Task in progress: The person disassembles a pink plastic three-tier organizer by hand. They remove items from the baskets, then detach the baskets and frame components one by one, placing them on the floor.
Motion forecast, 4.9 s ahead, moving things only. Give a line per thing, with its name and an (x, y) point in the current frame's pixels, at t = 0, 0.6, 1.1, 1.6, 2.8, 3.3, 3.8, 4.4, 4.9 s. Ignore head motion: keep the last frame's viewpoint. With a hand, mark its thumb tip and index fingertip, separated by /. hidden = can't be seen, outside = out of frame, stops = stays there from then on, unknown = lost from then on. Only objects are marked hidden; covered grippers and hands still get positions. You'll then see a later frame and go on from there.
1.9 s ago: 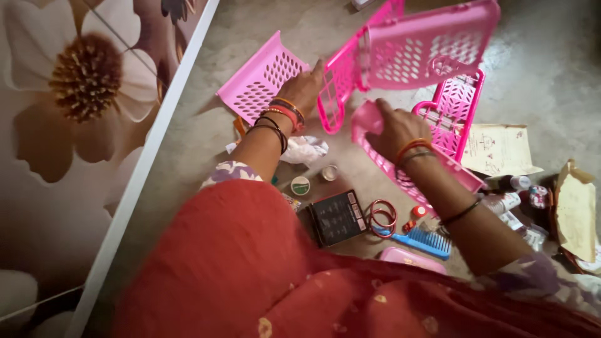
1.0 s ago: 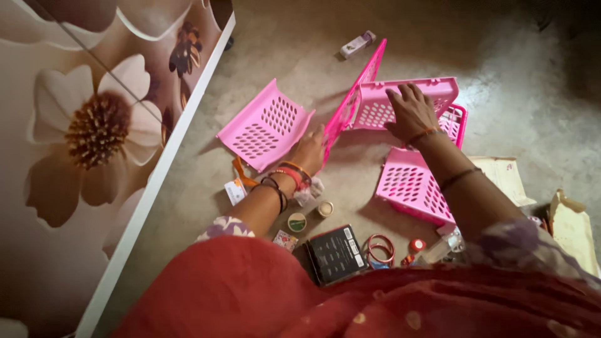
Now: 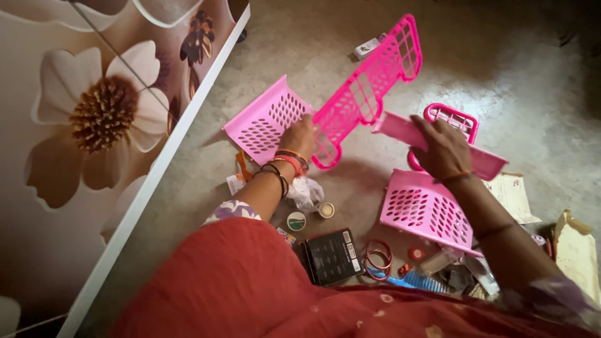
dark pink lattice side frame: (366, 89) (365, 79) (416, 110) (410, 104) (413, 118) (388, 136) (366, 159) (393, 138) (362, 115)
light pink perforated basket shelf: (439, 146) (447, 171) (449, 165) stops
left hand: (315, 128)/(308, 123) (310, 123)/(305, 120) (339, 155)/(341, 158) (345, 136)/(348, 116) (355, 125)/(344, 84) (428, 126)/(421, 65) (388, 84)/(382, 35) (309, 71)/(281, 53) (333, 66)/(350, 70)
right hand: (413, 146)/(413, 118) (418, 180)/(423, 174) (393, 162)/(383, 159) (389, 168)/(382, 163) (402, 187)/(394, 178) (390, 193)/(383, 180) (389, 211)/(382, 197) (407, 202)/(399, 191) (394, 182)/(395, 170)

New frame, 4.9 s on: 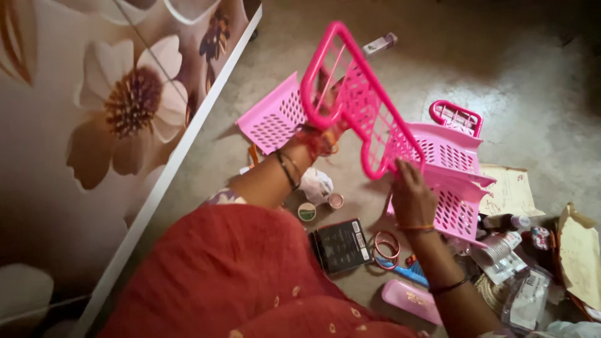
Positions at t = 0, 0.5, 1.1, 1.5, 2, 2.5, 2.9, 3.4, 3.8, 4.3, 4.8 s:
dark pink lattice side frame: (364, 108) (348, 121) (388, 124) (372, 110) (382, 102) (382, 111) (380, 114) (381, 107) (393, 116) (395, 108) (414, 115)
left hand: (337, 60)/(353, 65) (313, 89)/(329, 77) (341, 99)/(353, 74) (308, 88)/(319, 63) (326, 58)/(308, 47) (355, 110)/(354, 103) (356, 115)/(357, 109) (353, 113)/(353, 108) (364, 103)/(358, 79) (408, 165)/(392, 114) (314, 161)/(313, 139)
right hand: (396, 173)/(397, 161) (383, 179)/(381, 155) (396, 147)/(411, 118) (421, 167)/(443, 138) (403, 160)/(401, 152) (394, 164)/(390, 156) (393, 163)/(393, 153) (405, 166)/(407, 152) (412, 155)/(416, 151) (374, 171)/(384, 164) (396, 155)/(403, 149)

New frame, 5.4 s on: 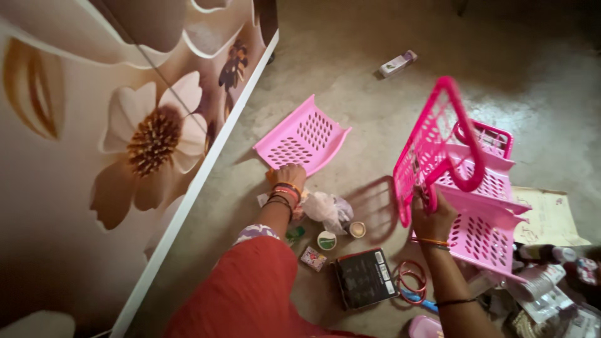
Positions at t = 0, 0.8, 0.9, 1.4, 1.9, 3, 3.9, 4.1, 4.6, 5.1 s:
dark pink lattice side frame: (434, 150) (527, 178) (555, 189) outside outside (549, 188) (468, 200) (450, 208) (453, 221) (453, 221)
light pink perforated basket shelf: (479, 174) (479, 174) (479, 174) (479, 174) (474, 173) (437, 177) (402, 138) (389, 132) (425, 169) (472, 191)
light pink perforated basket shelf: (302, 139) (325, 147) (326, 152) (317, 151) stops
left hand: (297, 173)/(298, 174) (292, 179)/(293, 179) (296, 185)/(296, 185) (358, 176)/(352, 172) (420, 191)/(422, 189) (347, 190)/(345, 184) (336, 162)/(332, 166) (335, 155)/(335, 160) (366, 175)/(371, 176) (399, 209)/(412, 195)
right hand: (416, 190)/(420, 187) (464, 212)/(463, 207) (485, 222)/(484, 214) (588, 251)/(587, 244) outside (489, 221)/(486, 216) (452, 212)/(450, 211) (450, 218)/(446, 218) (379, 217)/(396, 195) (477, 215)/(446, 187)

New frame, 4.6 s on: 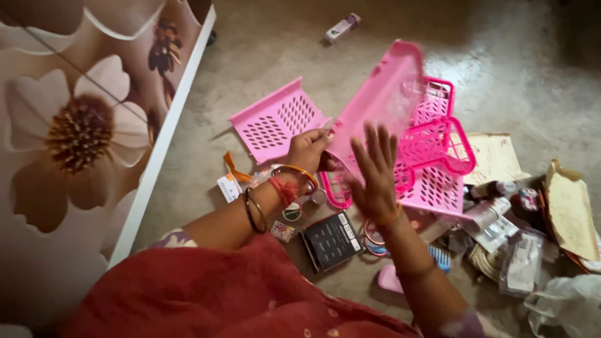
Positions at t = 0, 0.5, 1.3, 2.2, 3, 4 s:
dark pink lattice side frame: (413, 155) (413, 155) (413, 155) (461, 116) (444, 118) (505, 108)
light pink perforated basket shelf: (377, 108) (417, 115) (358, 115) (320, 116) (327, 120) (342, 140)
left hand: (330, 133)/(337, 134) (364, 160)/(374, 144) (314, 132)/(309, 121) (282, 124)/(279, 114) (289, 128)/(289, 120) (295, 143)/(299, 135)
right hand: (349, 173)/(360, 147) (437, 151)/(406, 131) (401, 187)/(404, 177) (475, 140)/(484, 138) (430, 149)/(429, 140) (420, 154)/(435, 139)

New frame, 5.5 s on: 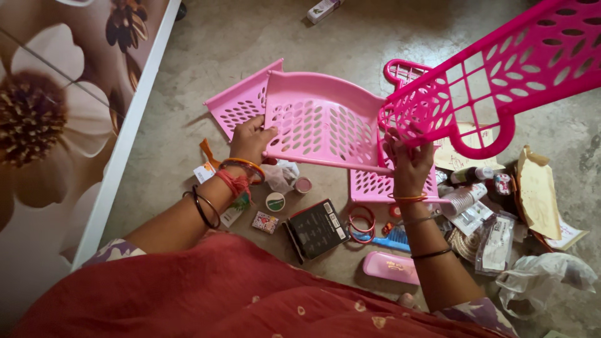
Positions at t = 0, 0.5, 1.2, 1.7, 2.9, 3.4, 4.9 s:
dark pink lattice side frame: (479, 86) (482, 91) (441, 96) (447, 128) (369, 171) (362, 169) (365, 162)
light pink perforated basket shelf: (324, 122) (325, 124) (317, 157) (322, 155) (282, 114) (267, 111) (278, 102)
left hand: (275, 129)/(279, 121) (280, 133)/(279, 117) (326, 121)/(325, 98) (327, 110)/(329, 111) (347, 93)/(344, 89) (345, 102)/(340, 103) (335, 111)/(341, 89)
right hand: (400, 140)/(412, 126) (400, 139)/(412, 124) (378, 150)/(383, 134) (370, 168)/(368, 131) (380, 126)/(381, 87) (378, 131)/(371, 105) (372, 121)/(378, 111)

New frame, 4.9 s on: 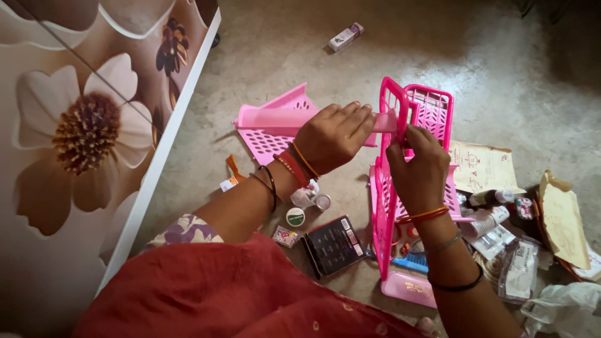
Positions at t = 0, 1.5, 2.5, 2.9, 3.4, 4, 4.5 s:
dark pink lattice side frame: (387, 178) (405, 191) (411, 197) (413, 199) (406, 199) (418, 192) (406, 192)
light pink perforated basket shelf: (310, 120) (313, 118) (317, 117) (313, 116) (310, 122) (317, 116) (336, 109)
left hand: (362, 130)/(369, 112) (361, 136)/(376, 118) (368, 129)/(377, 110) (365, 128)/(375, 109) (365, 131)/(372, 113) (277, 99)/(277, 79) (279, 115)/(273, 119)
right hand: (395, 141)/(401, 132) (419, 135)/(419, 120) (403, 135)/(408, 117) (402, 134)/(403, 120) (397, 134)/(400, 129) (438, 131)/(439, 116) (428, 132)/(428, 125)

